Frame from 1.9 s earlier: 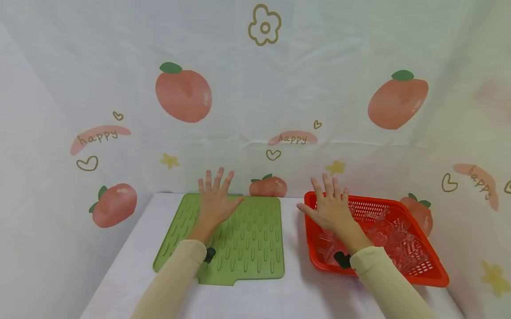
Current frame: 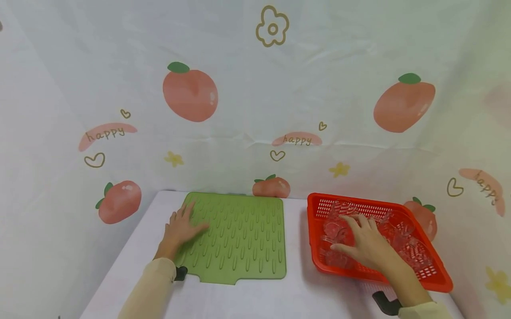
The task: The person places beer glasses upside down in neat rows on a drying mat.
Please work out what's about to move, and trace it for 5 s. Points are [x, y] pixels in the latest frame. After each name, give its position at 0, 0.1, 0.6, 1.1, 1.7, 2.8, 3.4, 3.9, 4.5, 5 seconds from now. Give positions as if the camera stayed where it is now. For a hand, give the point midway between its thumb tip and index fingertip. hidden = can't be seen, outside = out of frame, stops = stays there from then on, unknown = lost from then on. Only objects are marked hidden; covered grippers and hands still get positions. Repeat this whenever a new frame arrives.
clear glass beer mug: [339, 254] [339, 254] [339, 254] [338, 253] [341, 240] [316, 211] [293, 206] [270, 203] [249, 203] [236, 201]
left hand: [197, 214] [196, 216] [197, 223] stops
right hand: [334, 234] [335, 237] [335, 244] [336, 243] [337, 228] [331, 201] [309, 201] [287, 200] [265, 199] [251, 197]

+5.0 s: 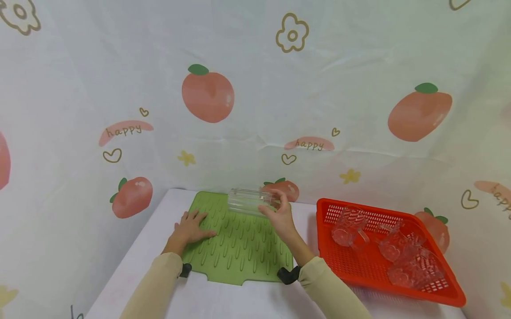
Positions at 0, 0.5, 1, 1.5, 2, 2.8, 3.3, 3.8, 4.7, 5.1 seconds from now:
clear glass beer mug: [250, 202] [239, 201] [232, 199] [226, 199] [220, 197] stops
right hand: [262, 199] [251, 198] [243, 197] [239, 197] [234, 197] [222, 206] [218, 205] [221, 204] [217, 203] [215, 201]

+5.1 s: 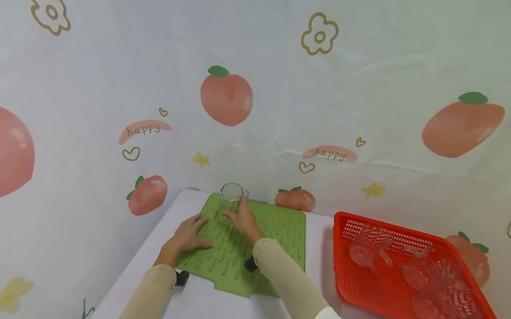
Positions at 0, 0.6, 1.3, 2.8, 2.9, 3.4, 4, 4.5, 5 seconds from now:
right hand: [227, 205] [223, 206] [227, 203] [256, 211] [261, 212] [287, 215] [322, 215] [349, 218] [356, 228]

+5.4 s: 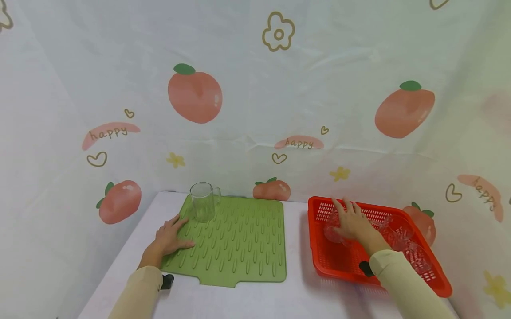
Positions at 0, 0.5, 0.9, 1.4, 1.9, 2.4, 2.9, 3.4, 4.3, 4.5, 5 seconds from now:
clear glass beer mug: [339, 225] [339, 225] [341, 223] [343, 213] [339, 202] [322, 203] [301, 206] [283, 205] [261, 208] [257, 207] [249, 208]
right hand: [331, 216] [334, 218] [337, 216] [344, 204] [346, 197] [331, 199] [314, 202] [295, 200] [270, 203] [266, 203] [259, 205]

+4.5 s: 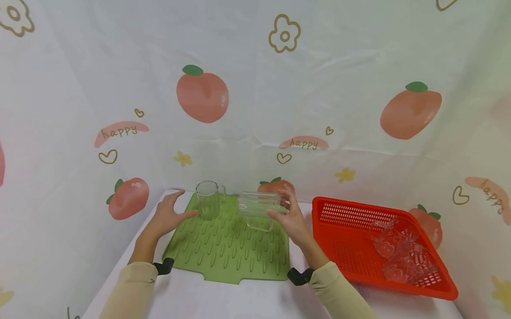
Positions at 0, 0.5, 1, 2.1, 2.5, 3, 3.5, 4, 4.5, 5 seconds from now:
clear glass beer mug: [261, 205] [254, 206] [251, 208] [245, 212] [245, 215] [246, 211] [255, 206] stops
left hand: [187, 202] [218, 196] [233, 202] [236, 201] [243, 207] [234, 199] [207, 194] [192, 204] [191, 219] [194, 226]
right hand: [271, 202] [263, 204] [263, 206] [252, 219] [246, 221] [246, 215] [251, 208] [254, 204] stops

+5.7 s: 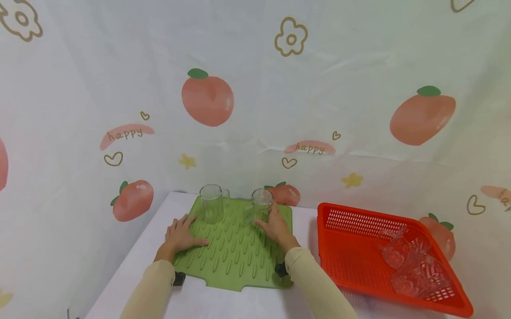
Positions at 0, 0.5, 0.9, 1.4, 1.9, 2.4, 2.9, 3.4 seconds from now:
right hand: [261, 209] [265, 211] [269, 212] [272, 209] [289, 205] [309, 202] [335, 202] [357, 208]

